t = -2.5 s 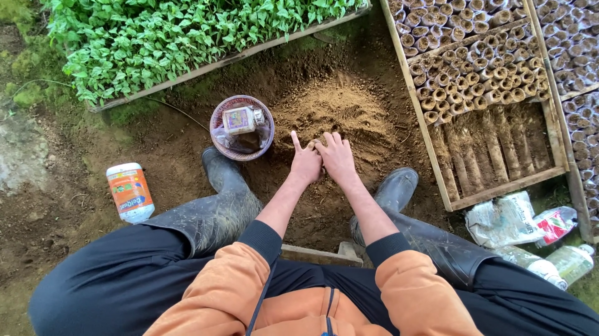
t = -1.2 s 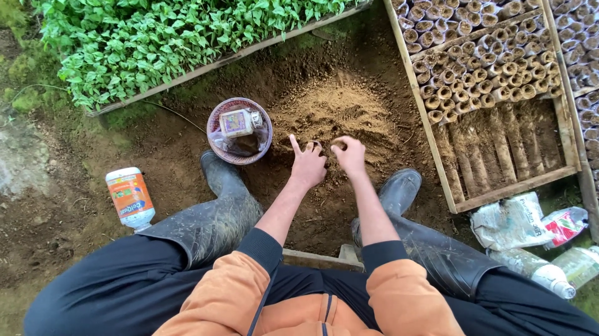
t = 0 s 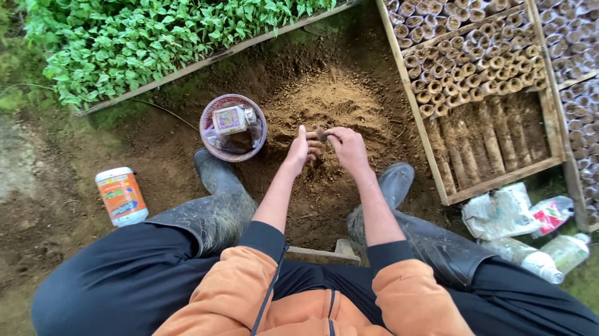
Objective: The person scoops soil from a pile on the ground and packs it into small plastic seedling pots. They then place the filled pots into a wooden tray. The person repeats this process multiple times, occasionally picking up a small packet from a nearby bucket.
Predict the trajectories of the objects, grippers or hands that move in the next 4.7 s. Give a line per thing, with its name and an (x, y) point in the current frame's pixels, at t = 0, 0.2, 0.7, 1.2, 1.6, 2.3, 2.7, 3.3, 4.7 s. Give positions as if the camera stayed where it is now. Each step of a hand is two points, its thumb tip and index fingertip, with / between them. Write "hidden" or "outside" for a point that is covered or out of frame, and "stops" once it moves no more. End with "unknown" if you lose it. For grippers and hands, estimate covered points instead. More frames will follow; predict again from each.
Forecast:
small plastic seedling pot packed with soil: (318, 137) (318, 136) (315, 137) (308, 136) (300, 137) (313, 136) (317, 135) (317, 134) (322, 131)
left hand: (301, 126)/(316, 135) (306, 121)/(322, 127) (305, 121)/(316, 129) (301, 123)/(310, 129) (294, 123)/(304, 128) (313, 120)/(320, 128) (318, 118)/(323, 129) (318, 118)/(319, 134) (324, 116)/(323, 132)
right hand: (329, 138)/(324, 135) (320, 143)/(317, 139) (320, 144)/(316, 132) (331, 136)/(329, 116) (330, 158)/(326, 148) (313, 140)/(320, 121) (312, 145)/(317, 124) (322, 138)/(321, 129) (324, 139)/(327, 131)

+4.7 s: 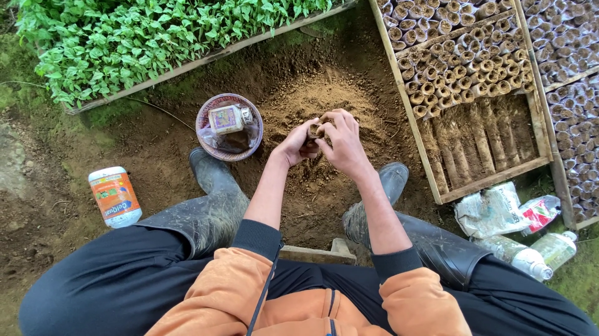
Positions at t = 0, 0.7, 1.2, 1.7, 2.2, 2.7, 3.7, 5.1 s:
small plastic seedling pot packed with soil: (315, 133) (308, 133) (292, 128) (302, 131) (306, 126) (309, 126) (315, 130) (309, 127)
left hand: (317, 117)/(316, 134) (308, 117)/(316, 124) (291, 115)/(296, 124) (302, 117)/(306, 126) (305, 111)/(314, 119) (307, 111)/(314, 121) (313, 112)/(319, 125) (306, 115)/(313, 122)
right hand: (317, 140)/(320, 133) (305, 145)/(304, 130) (316, 152)/(311, 137) (303, 131)/(303, 123) (303, 141)/(308, 120) (309, 138)/(312, 118) (315, 139)/(317, 118) (305, 143)/(307, 124)

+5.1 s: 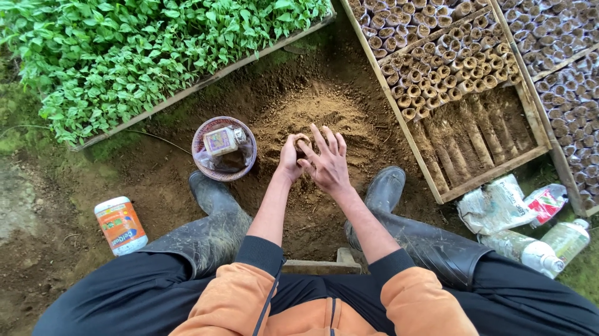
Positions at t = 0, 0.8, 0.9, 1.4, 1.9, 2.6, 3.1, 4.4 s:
small plastic seedling pot packed with soil: (302, 144) (302, 144) (295, 144) (291, 144) (311, 141) (312, 140) (313, 140) (313, 150)
left hand: (299, 133)/(305, 139) (296, 130)/(304, 137) (291, 130)/(298, 140) (288, 135)/(292, 148) (307, 130)/(316, 137) stops
right hand: (298, 160)/(300, 142) (314, 151)/(319, 129) (312, 158)/(317, 138) (317, 155)/(313, 153) (311, 149)/(321, 130) (307, 159)/(307, 139) (308, 158)/(309, 137) (310, 165)/(310, 146)

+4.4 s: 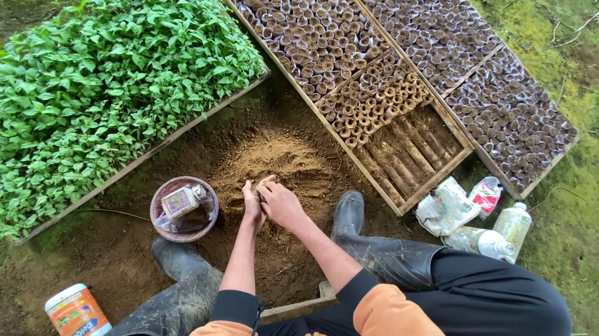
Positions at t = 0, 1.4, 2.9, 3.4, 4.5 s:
small plastic seedling pot packed with soil: (261, 189) (357, 152) (346, 153) stops
left hand: (249, 179)/(268, 177) (268, 201)/(246, 190) (220, 178)/(239, 176) (240, 176)/(252, 168) (205, 215)/(211, 208)
right hand: (263, 203)/(258, 186) (356, 147)/(359, 150) (275, 218)/(260, 196) (286, 191)/(281, 177) (268, 210)/(266, 196)

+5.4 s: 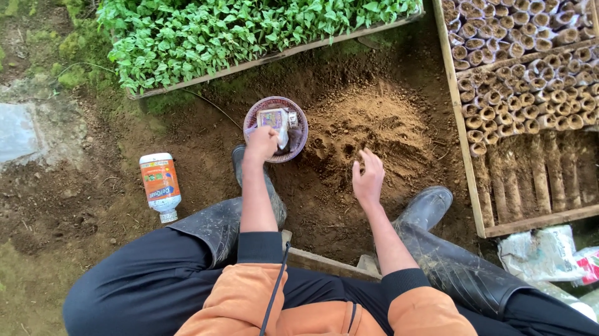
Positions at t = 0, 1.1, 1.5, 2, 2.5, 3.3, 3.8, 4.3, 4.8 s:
small clear plastic seedling bag: (282, 137) (370, 140) (369, 145) (382, 135) (376, 128) (374, 131) (375, 140) (376, 142) (377, 134)
left hand: (277, 139)/(280, 139) (366, 141)/(367, 114) (364, 143)/(368, 111) (373, 137)/(371, 111) (368, 130)/(363, 104) (365, 122)/(361, 98) (377, 135)/(377, 98) (377, 131)/(372, 98) (376, 126)/(370, 99)
right hand: (355, 160)/(358, 150) (367, 146)/(387, 120) (375, 142)/(376, 138) (395, 131)/(395, 128) (384, 131)/(383, 133) (384, 133)/(380, 135) (381, 136)/(371, 126) (380, 133)/(370, 132) (394, 129)/(391, 130)

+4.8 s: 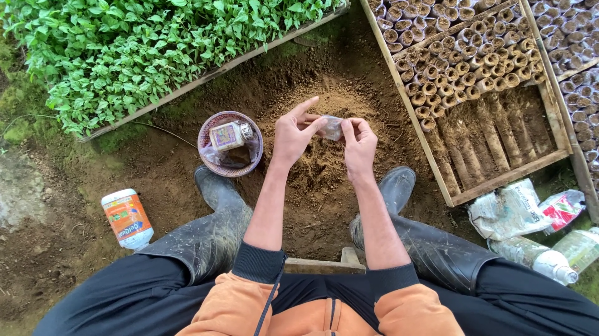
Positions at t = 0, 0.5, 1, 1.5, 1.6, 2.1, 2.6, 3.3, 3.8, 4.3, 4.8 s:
small clear plastic seedling bag: (330, 128) (327, 130) (331, 117) (292, 111) (291, 114) (308, 150) (306, 154) (309, 151) (310, 152) (308, 148) (307, 158)
left hand: (325, 120)/(315, 96) (299, 105)/(324, 101) (294, 108)/(307, 92) (314, 125)/(313, 124) (313, 135)/(311, 134) (316, 172)/(310, 162) stops
right hand: (345, 120)/(343, 122) (336, 124)/(335, 121) (328, 131)/(343, 108) (291, 164)/(301, 131) (296, 159)/(300, 135) (323, 146)/(323, 135) (322, 167)/(316, 136) (322, 154)/(316, 138) (325, 152)/(309, 131) (316, 159)/(315, 144) (320, 160)/(305, 141)

